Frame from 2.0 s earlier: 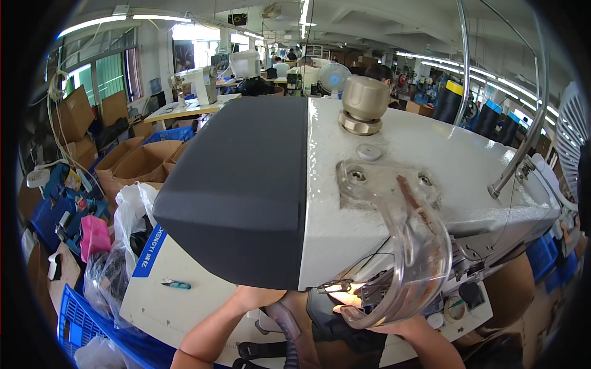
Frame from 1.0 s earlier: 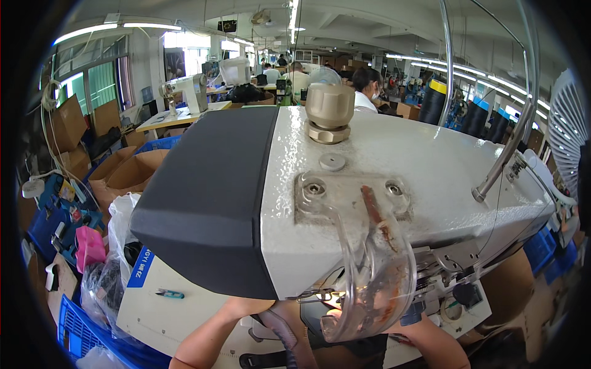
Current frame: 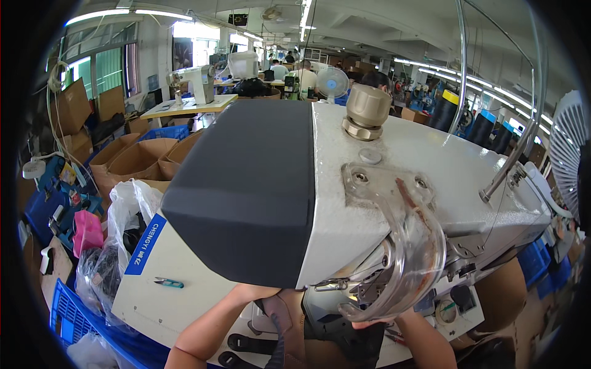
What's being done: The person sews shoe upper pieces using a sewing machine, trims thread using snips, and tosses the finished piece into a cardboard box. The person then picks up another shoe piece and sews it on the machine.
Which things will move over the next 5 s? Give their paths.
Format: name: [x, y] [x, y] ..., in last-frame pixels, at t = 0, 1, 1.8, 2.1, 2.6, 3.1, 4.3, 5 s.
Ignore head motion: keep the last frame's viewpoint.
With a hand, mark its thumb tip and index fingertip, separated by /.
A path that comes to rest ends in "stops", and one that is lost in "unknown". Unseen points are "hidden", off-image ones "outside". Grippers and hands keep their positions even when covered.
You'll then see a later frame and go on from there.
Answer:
teal thread snips: [169, 282] [169, 282] [166, 288] [173, 300] [247, 321] [283, 317] [280, 324] [286, 327]
brown and black shoe upper: [319, 332] [311, 330] [308, 323] [308, 323] [302, 326] [300, 340] [299, 342] [302, 350]
left hand: [290, 275]/[295, 264] outside [178, 298]/[169, 287] [179, 302]/[175, 293] [266, 318]/[258, 305] [292, 327]/[285, 317] [288, 332]/[284, 316] [300, 331]/[300, 319]
right hand: [350, 322]/[348, 316] [335, 312]/[338, 291] [535, 231]/[524, 226] [552, 222]/[552, 218] [317, 335]/[330, 305] [312, 345]/[320, 322] [302, 341]/[323, 324] [313, 338]/[322, 320]

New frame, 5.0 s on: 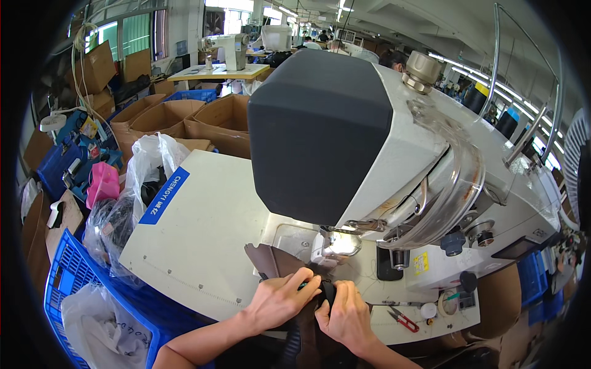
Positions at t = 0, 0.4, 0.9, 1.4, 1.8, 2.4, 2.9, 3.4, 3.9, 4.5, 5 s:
teal thread snips: [305, 285] [308, 287] hidden hidden hidden [264, 267] [203, 232] stops
brown and black shoe upper: [307, 318] [309, 318] [312, 310] [314, 320] [313, 325] [318, 314] [320, 315] [324, 294] [327, 299] stops
left hand: [315, 293]/[317, 280] [316, 294]/[316, 281] [310, 281]/[309, 275] [316, 299]/[317, 288] [317, 299]/[313, 291] [280, 267]/[279, 257] [287, 281]/[289, 262] [313, 238]/[312, 232] [318, 237]/[318, 229] [316, 240]/[317, 232] [314, 241]/[315, 232]
right hand: [325, 303]/[338, 286] [326, 304]/[340, 288] [336, 307]/[341, 290] [337, 307]/[341, 288] [332, 308]/[338, 290] [329, 305]/[342, 286] [341, 302]/[352, 295] [351, 264]/[360, 257] [357, 279]/[363, 265] [354, 283]/[361, 266] [352, 282]/[355, 275]

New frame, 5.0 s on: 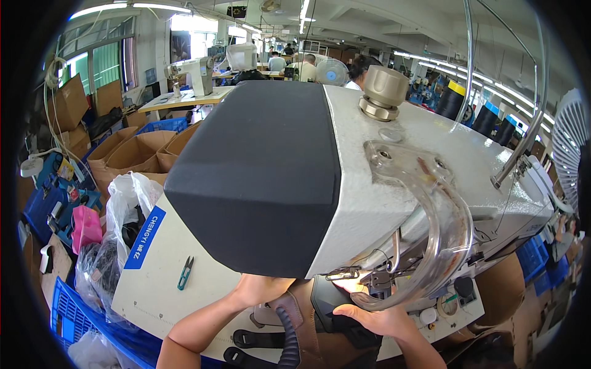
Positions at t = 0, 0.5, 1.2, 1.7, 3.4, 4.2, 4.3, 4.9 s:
right hand: [341, 308]/[343, 301] [340, 307]/[327, 298] [344, 305]/[335, 294] [343, 300]/[341, 287] [349, 305]/[343, 298] [458, 287]/[461, 286] [460, 289]/[462, 288] [396, 299]/[410, 282]

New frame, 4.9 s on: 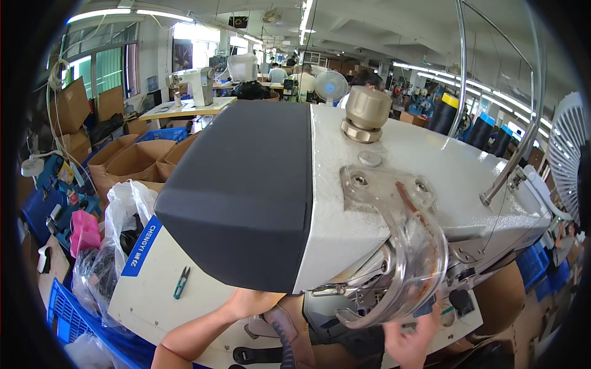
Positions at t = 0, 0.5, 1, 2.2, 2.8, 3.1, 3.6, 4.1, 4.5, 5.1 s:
brown and black shoe upper: [319, 334] [316, 334] [320, 335] [319, 334] [315, 338] [315, 338] [311, 338] [284, 339] [281, 339] [279, 341]
right hand: [389, 313]/[403, 295] [341, 324]/[357, 304] [360, 315]/[362, 308] [358, 309]/[366, 307] [344, 307]/[361, 305] [346, 309]/[360, 305] [351, 310]/[360, 311] [328, 310]/[341, 304] [337, 317]/[345, 306] [354, 338]/[344, 310]

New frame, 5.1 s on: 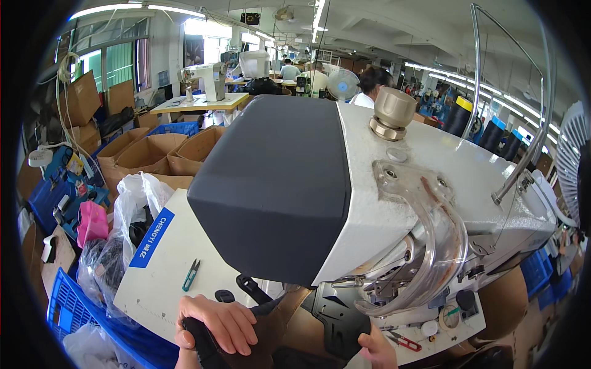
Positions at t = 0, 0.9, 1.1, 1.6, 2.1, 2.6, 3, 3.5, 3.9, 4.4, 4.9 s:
brown and black shoe upper: [288, 335] [291, 332] [286, 332] [289, 330] [286, 327] [282, 324] [279, 323] [277, 314] [279, 308] [280, 307] [282, 303]
left hand: [190, 342]/[230, 348] [195, 338]/[233, 344] [188, 339]/[229, 347] [191, 314]/[232, 332] [193, 293]/[234, 316] [197, 280]/[238, 306] [191, 262]/[233, 287] [243, 331]/[209, 278] [232, 295]/[208, 252] [229, 282]/[209, 244] [227, 286]/[211, 243]
right hand: [360, 334]/[352, 307] [355, 324]/[357, 304] [351, 323]/[351, 312] [354, 315]/[355, 296] [386, 292]/[363, 293] [353, 309]/[361, 293] [351, 308]/[354, 299] [335, 317]/[338, 316] [324, 322]/[341, 308] [320, 321]/[340, 309] [325, 319]/[339, 304]

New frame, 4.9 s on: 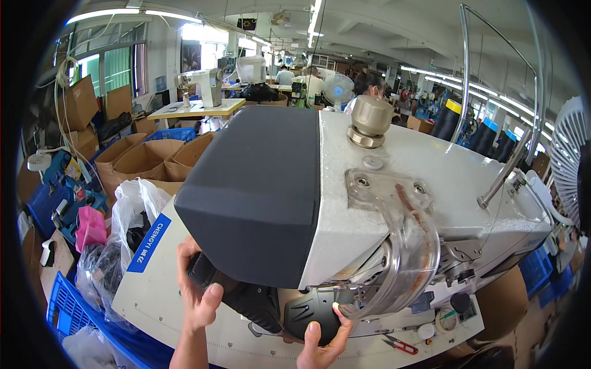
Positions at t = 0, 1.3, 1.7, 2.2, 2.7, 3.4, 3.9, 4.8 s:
brown and black shoe upper: [275, 306] [325, 326] [320, 318] [317, 316] [312, 323] [314, 329] [310, 324] [308, 320]
left hand: [220, 289]/[205, 248] [311, 364]/[311, 346] [281, 298]/[268, 280] [285, 297]/[276, 281] [286, 302]/[275, 290] [275, 293]/[285, 296] [285, 287]/[292, 294] [287, 277]/[290, 272]
right hand: [318, 322]/[333, 308] [414, 340]/[405, 328] [372, 332]/[389, 321] [381, 317]/[400, 307] [382, 301]/[429, 279] [364, 312]/[379, 299] [325, 313]/[326, 300] [323, 301]/[322, 295]

